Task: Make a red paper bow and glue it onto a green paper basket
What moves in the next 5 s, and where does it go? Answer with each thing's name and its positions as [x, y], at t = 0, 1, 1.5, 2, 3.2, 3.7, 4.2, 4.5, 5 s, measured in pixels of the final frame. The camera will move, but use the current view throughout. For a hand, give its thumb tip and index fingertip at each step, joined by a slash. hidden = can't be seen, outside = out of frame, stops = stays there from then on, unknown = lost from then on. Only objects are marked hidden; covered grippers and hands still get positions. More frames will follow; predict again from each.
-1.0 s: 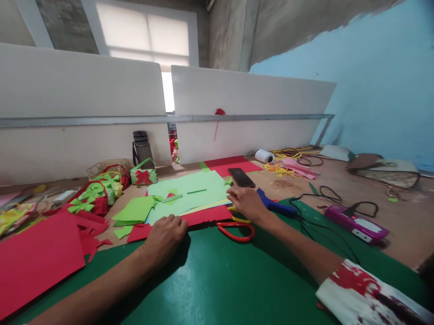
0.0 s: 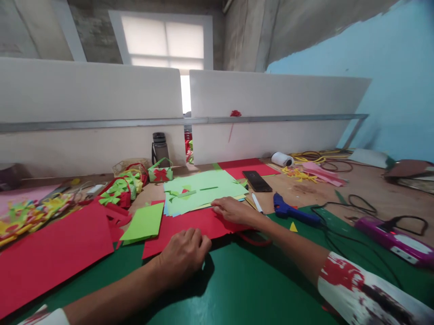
red paper sheet: [193, 226] [209, 216] [182, 231] [173, 284] [182, 282] [188, 292] [180, 281] [182, 273] [182, 280]
folded lime green paper: [144, 222] [149, 219] [150, 201] [150, 206] stops
left hand: [198, 247]/[203, 246] [155, 243]/[161, 225] [157, 213]/[161, 213] [142, 219]/[149, 225] [116, 306]/[139, 277] outside [167, 319]/outside [177, 280]/[160, 301] [177, 274]/[160, 294]
right hand: [213, 214]/[212, 210] [256, 189]/[255, 198] [252, 207]/[243, 204] [232, 290]/[230, 299] [229, 287]/[226, 264] outside [233, 305]/[218, 271] [232, 296]/[219, 244] [240, 283]/[227, 248]

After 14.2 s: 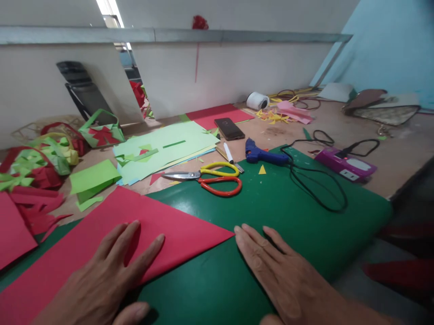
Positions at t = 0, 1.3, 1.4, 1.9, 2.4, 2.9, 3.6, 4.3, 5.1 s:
red paper sheet: [139, 237] [91, 246] [91, 245] [124, 254] [102, 252] [107, 244] [88, 257] [89, 254] [103, 252]
left hand: [138, 300]/[153, 246] [160, 259]/[158, 211] [158, 250]/[157, 207] [137, 208]/[132, 189] outside/[173, 238] outside/[130, 263] outside/[138, 279] outside/[143, 286] outside/[143, 295]
right hand: [244, 322]/[231, 242] [172, 235]/[153, 218] [173, 236]/[153, 218] [170, 235]/[152, 220] [171, 234]/[154, 221] [173, 228]/[154, 219] [168, 234]/[152, 221] [166, 324]/[155, 283] [244, 266]/[226, 244]

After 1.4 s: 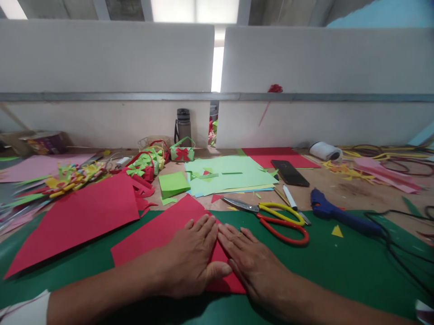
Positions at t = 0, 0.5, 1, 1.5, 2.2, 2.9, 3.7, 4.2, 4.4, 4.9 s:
red paper sheet: [173, 237] [190, 257] [178, 246] [181, 241] [175, 246] [176, 243] [184, 247] [187, 249] [183, 249] [180, 248]
left hand: [234, 268]/[221, 227] [209, 222]/[199, 203] outside/[232, 265] outside/[193, 269] outside/[210, 286] outside/[215, 296] outside/[216, 305] outside/[219, 301] outside/[235, 302] outside/[212, 302]
right hand: [232, 263]/[214, 236] [230, 260]/[213, 237] [231, 260]/[214, 239] [232, 255]/[213, 237] [230, 258]/[213, 238] outside/[216, 301] outside/[293, 303] [307, 316]/[285, 295] [253, 298]/[247, 299] [250, 295]/[244, 298]

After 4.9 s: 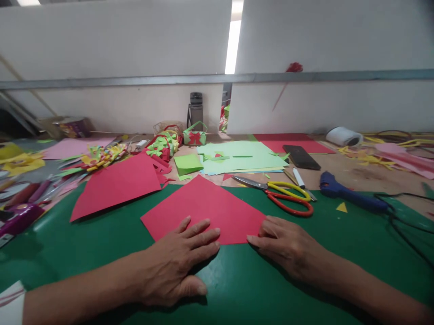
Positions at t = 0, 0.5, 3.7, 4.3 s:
red paper sheet: [200, 209] [199, 215] [220, 213] [210, 253]
left hand: [212, 301]/[227, 246] [155, 280]/[176, 247] [191, 185]/[189, 153] [166, 244]/[185, 241]
right hand: [258, 244]/[253, 249] [259, 245]/[252, 248] [274, 197]/[259, 188] [245, 225]/[234, 225]

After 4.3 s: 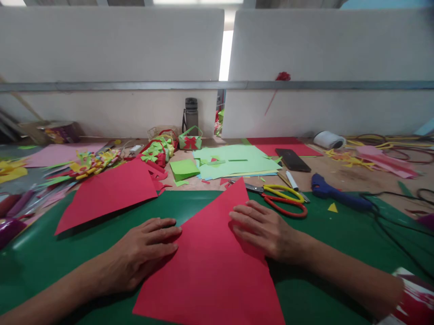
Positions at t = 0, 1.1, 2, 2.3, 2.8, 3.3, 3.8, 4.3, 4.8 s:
red paper sheet: [210, 262] [216, 212] [214, 207] stops
left hand: [164, 254]/[184, 250] [178, 225]/[177, 234] [179, 213]/[181, 197] [182, 211]/[189, 200] [181, 217]/[186, 214] [180, 222]/[185, 214] [179, 222]/[185, 213] [178, 220]/[183, 213] [178, 225]/[182, 212]
right hand: [244, 230]/[233, 230] [243, 216]/[244, 226] [234, 199]/[228, 193] [233, 199]/[228, 204] [231, 208]/[228, 207] [231, 208]/[229, 207] [232, 207]/[229, 207] [231, 207]/[229, 207] [237, 207]/[231, 203]

